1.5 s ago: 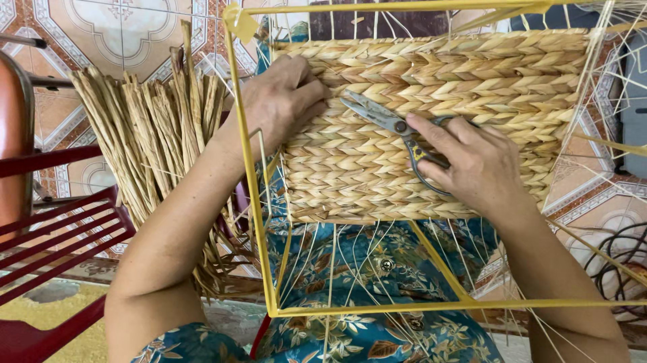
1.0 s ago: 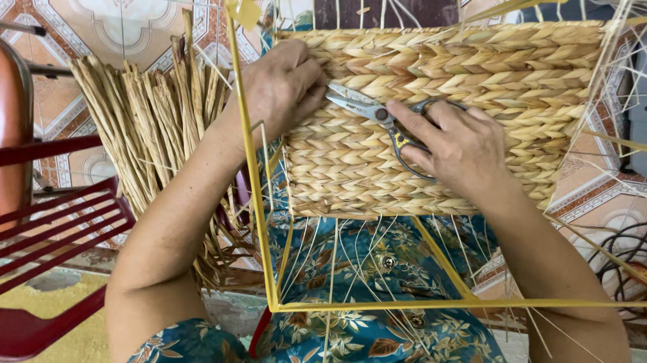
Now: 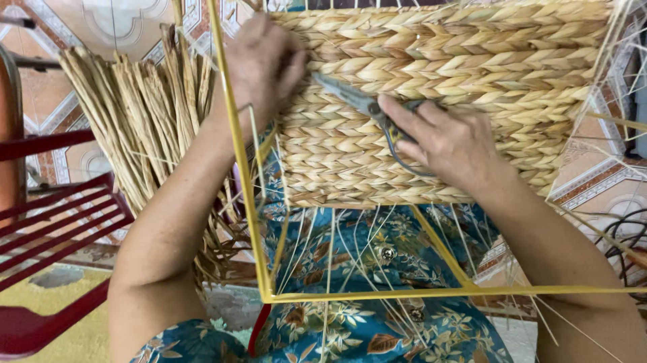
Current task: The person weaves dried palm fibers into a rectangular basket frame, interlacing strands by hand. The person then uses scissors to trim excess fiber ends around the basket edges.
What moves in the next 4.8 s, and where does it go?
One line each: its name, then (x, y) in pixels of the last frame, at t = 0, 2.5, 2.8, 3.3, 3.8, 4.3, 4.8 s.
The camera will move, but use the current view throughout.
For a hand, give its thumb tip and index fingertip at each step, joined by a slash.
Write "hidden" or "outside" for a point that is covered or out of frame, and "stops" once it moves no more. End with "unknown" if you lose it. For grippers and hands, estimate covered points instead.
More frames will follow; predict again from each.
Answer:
woven rectangular basket with yellow wire frame: (430, 105) (412, 121) (416, 118) (421, 112) (410, 113) stops
metal scissors with dark handles: (374, 108) (533, 179) (532, 180) (509, 196) (510, 194) (498, 186) (494, 185)
left hand: (302, 49)/(293, 55) (382, 78)/(394, 48) (464, 99)/(486, 113) (487, 108)/(483, 113) (470, 138)/(467, 129) (465, 138)/(466, 123) (464, 135)/(469, 129)
right hand: (394, 148)/(385, 106) (507, 208)/(553, 177) (502, 209)/(548, 179) (495, 233)/(524, 195) (495, 241)/(520, 195) (479, 228)/(504, 188) (477, 224)/(502, 186)

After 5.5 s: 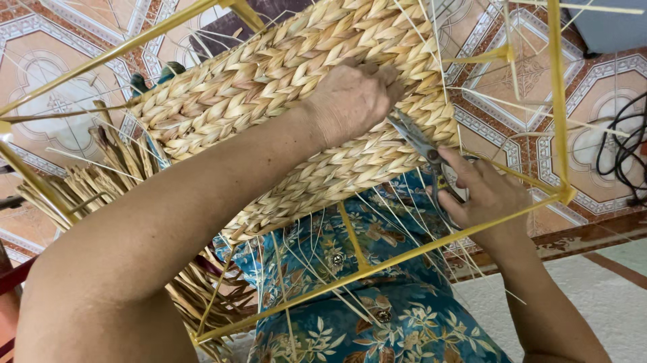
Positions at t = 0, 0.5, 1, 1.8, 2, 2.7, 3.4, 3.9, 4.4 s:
woven rectangular basket with yellow wire frame: (305, 116) (303, 115) (315, 105) (54, 40) (89, 81) (289, 117) (314, 114) (307, 122) (309, 125)
metal scissors with dark handles: (433, 155) (430, 158) (482, 98) (438, 91) (460, 9) outside (585, 156) (474, 76) (436, 65)
left hand: (364, 103)/(384, 90) (378, 75)/(400, 55) (229, 23)/(242, 21) unknown
right hand: (436, 190)/(443, 148) (434, 190)/(441, 147) (477, 135)/(490, 88) (444, 144)/(407, 102) (436, 73)/(416, 29) outside (560, 183)/(563, 146) (455, 104)/(464, 67) (441, 94)/(442, 62)

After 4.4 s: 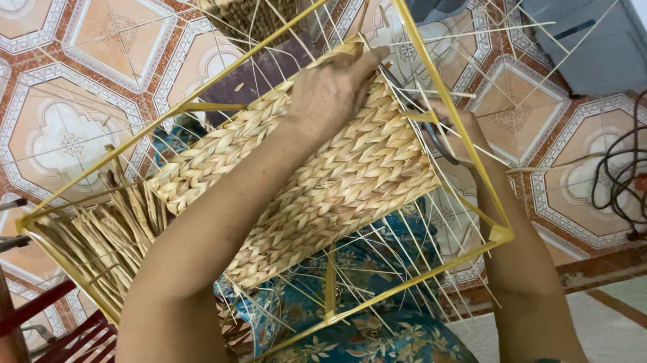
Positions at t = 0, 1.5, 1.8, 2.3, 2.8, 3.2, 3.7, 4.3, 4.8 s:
metal scissors with dark handles: (417, 107) (430, 86) (430, 83) (420, 80) (411, 89) (409, 74) (409, 70) (411, 70) (400, 70)
left hand: (361, 79)/(375, 56) (376, 74)/(370, 61) (375, 65)/(376, 58) (360, 87)/(359, 78) (339, 61)/(327, 60) (335, 48)/(329, 57) (345, 52)/(342, 58) (310, 52)/(304, 56) (313, 61)/(307, 54)
right hand: (423, 132)/(422, 105) (440, 100)/(439, 80) (439, 99)/(431, 74) (437, 103)/(432, 71) (431, 111)/(425, 82) (420, 103)/(419, 65) (419, 102)/(423, 63) (423, 110)/(417, 69) (427, 104)/(409, 66)

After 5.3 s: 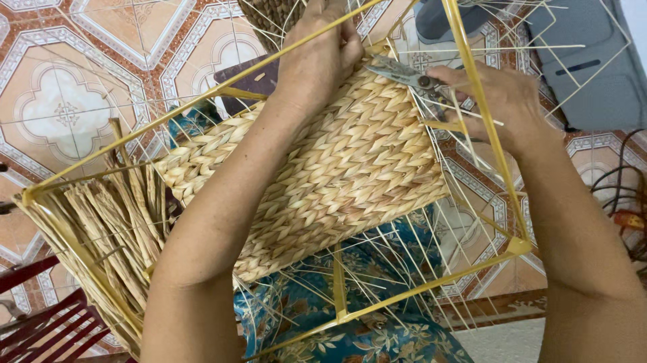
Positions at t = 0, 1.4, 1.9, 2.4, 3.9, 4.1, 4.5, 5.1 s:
metal scissors with dark handles: (424, 81) (414, 77) (427, 78) (420, 82) (428, 86) (433, 75) (401, 68) (395, 73)
left hand: (348, 40)/(344, 29) (357, 77)/(353, 80) (329, 52)/(333, 35) (358, 55)/(346, 64) (342, 54)/(339, 38) (321, 43)/(326, 26) (323, 59)/(314, 45) (328, 30)/(328, 15)
right hand: (443, 118)/(433, 75) (434, 116)/(422, 79) (440, 110)/(431, 74) (440, 120)/(429, 85) (446, 121)/(434, 82) (456, 113)/(441, 74) (436, 99)/(411, 62) (424, 93)/(397, 65)

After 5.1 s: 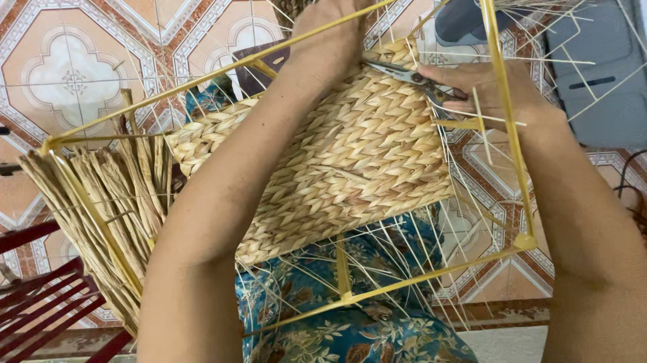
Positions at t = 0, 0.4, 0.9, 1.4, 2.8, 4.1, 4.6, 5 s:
woven rectangular basket with yellow wire frame: (317, 152) (320, 145) (329, 138) (323, 142) (316, 144) (318, 142) stops
metal scissors with dark handles: (418, 78) (503, 121) (510, 256) (393, 102) (381, 97) (388, 106) (401, 134) (403, 131)
left hand: (357, 28)/(358, 13) (370, 77)/(382, 47) (261, 169)/(262, 162) (350, 46)/(353, 31) (363, 54)/(363, 38) (347, 53)/(358, 23) (348, 123)/(328, 100) (316, 135)/(321, 126)
right hand: (443, 101)/(421, 71) (488, 138)/(501, 103) (501, 265)/(494, 226) (393, 145)/(409, 98) (388, 135)/(392, 93) (396, 141)/(396, 101) (404, 170)/(410, 128) (406, 168)/(411, 127)

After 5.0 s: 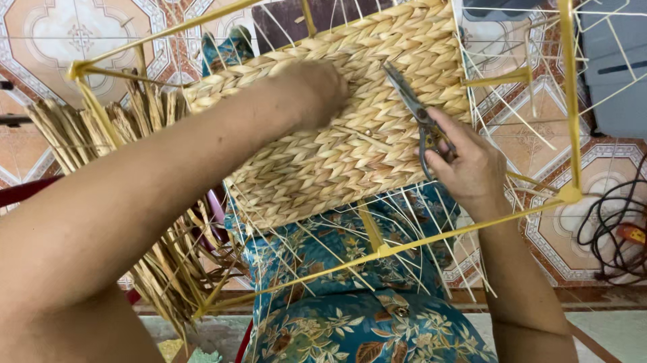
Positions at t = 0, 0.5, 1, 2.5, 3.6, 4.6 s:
metal scissors with dark handles: (422, 115) (419, 119) (357, 125) (322, 116) (342, 123) (342, 113)
left hand: (331, 114)/(336, 105) (309, 203)/(309, 196) (27, 153)/(60, 163) (269, 98)/(259, 92) (271, 114)/(267, 107) (194, 102)/(205, 102)
right hand: (421, 154)/(431, 111) (421, 152)/(429, 110) (382, 152)/(363, 114) (349, 144)/(324, 107) (365, 148)/(344, 114) (364, 139)/(344, 102)

